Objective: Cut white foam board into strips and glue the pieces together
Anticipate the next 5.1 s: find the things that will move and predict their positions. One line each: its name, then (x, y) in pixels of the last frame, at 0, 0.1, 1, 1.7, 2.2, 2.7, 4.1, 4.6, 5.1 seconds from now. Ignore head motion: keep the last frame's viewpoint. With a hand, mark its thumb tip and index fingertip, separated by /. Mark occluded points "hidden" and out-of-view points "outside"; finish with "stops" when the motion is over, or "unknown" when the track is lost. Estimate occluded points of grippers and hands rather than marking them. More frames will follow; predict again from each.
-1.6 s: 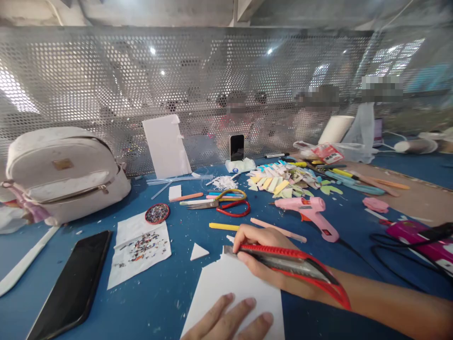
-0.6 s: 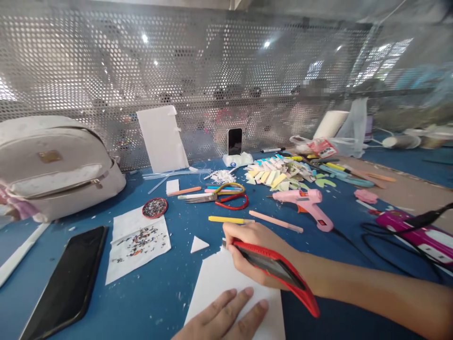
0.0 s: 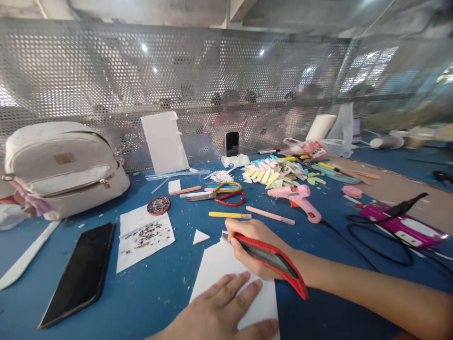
red utility knife: (269, 257) (269, 257) (272, 291) (269, 302) (274, 307) (288, 309) (284, 266) (293, 266) (296, 265)
white foam board with jagged edge: (235, 293) (235, 293) (233, 300) (232, 302) (232, 303) (233, 304) hidden hidden (234, 286)
left hand: (255, 335)/(276, 316) (256, 339)/(276, 320) outside/(274, 322) outside/(277, 320) outside/(278, 327) outside/(276, 322) unknown
right hand: (231, 241)/(241, 246) (229, 242)/(240, 246) (233, 259)/(238, 262) (233, 263)/(238, 268) (234, 272)/(241, 275) (239, 272)/(246, 278) (245, 253)/(238, 256) (257, 259)/(245, 259) (259, 260)/(248, 262)

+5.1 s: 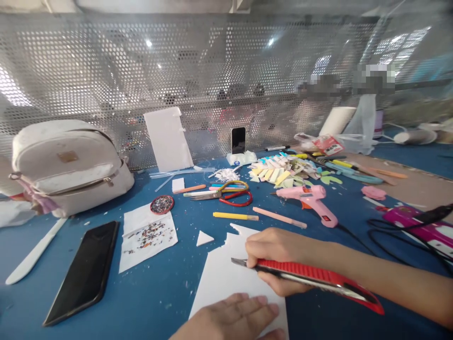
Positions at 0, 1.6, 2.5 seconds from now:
red utility knife: (310, 277) (299, 250) (285, 287)
white foam board with jagged edge: (239, 295) (265, 286) (266, 296)
left hand: outside/(283, 330) outside outside
right hand: (266, 268)/(254, 270) (246, 236)/(248, 246) (237, 260)/(237, 261)

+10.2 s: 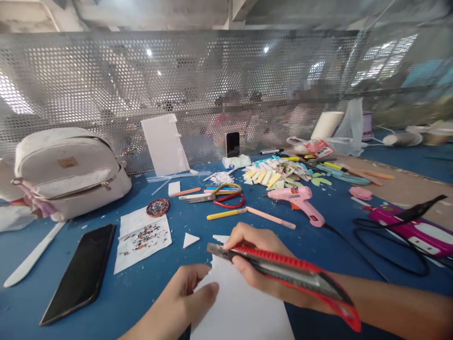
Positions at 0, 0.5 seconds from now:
red utility knife: (290, 272) (285, 292)
right hand: (235, 256)/(232, 251) (236, 271)/(228, 267)

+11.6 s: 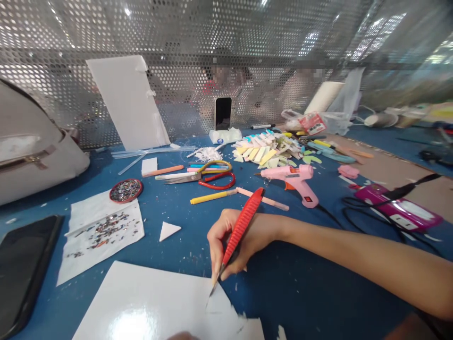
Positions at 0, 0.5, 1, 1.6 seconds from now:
red utility knife: (239, 231) (242, 226) (252, 215) (274, 215)
right hand: (235, 297)/(225, 268) (239, 291)/(228, 260) (241, 281)/(233, 251) (240, 270)/(241, 245)

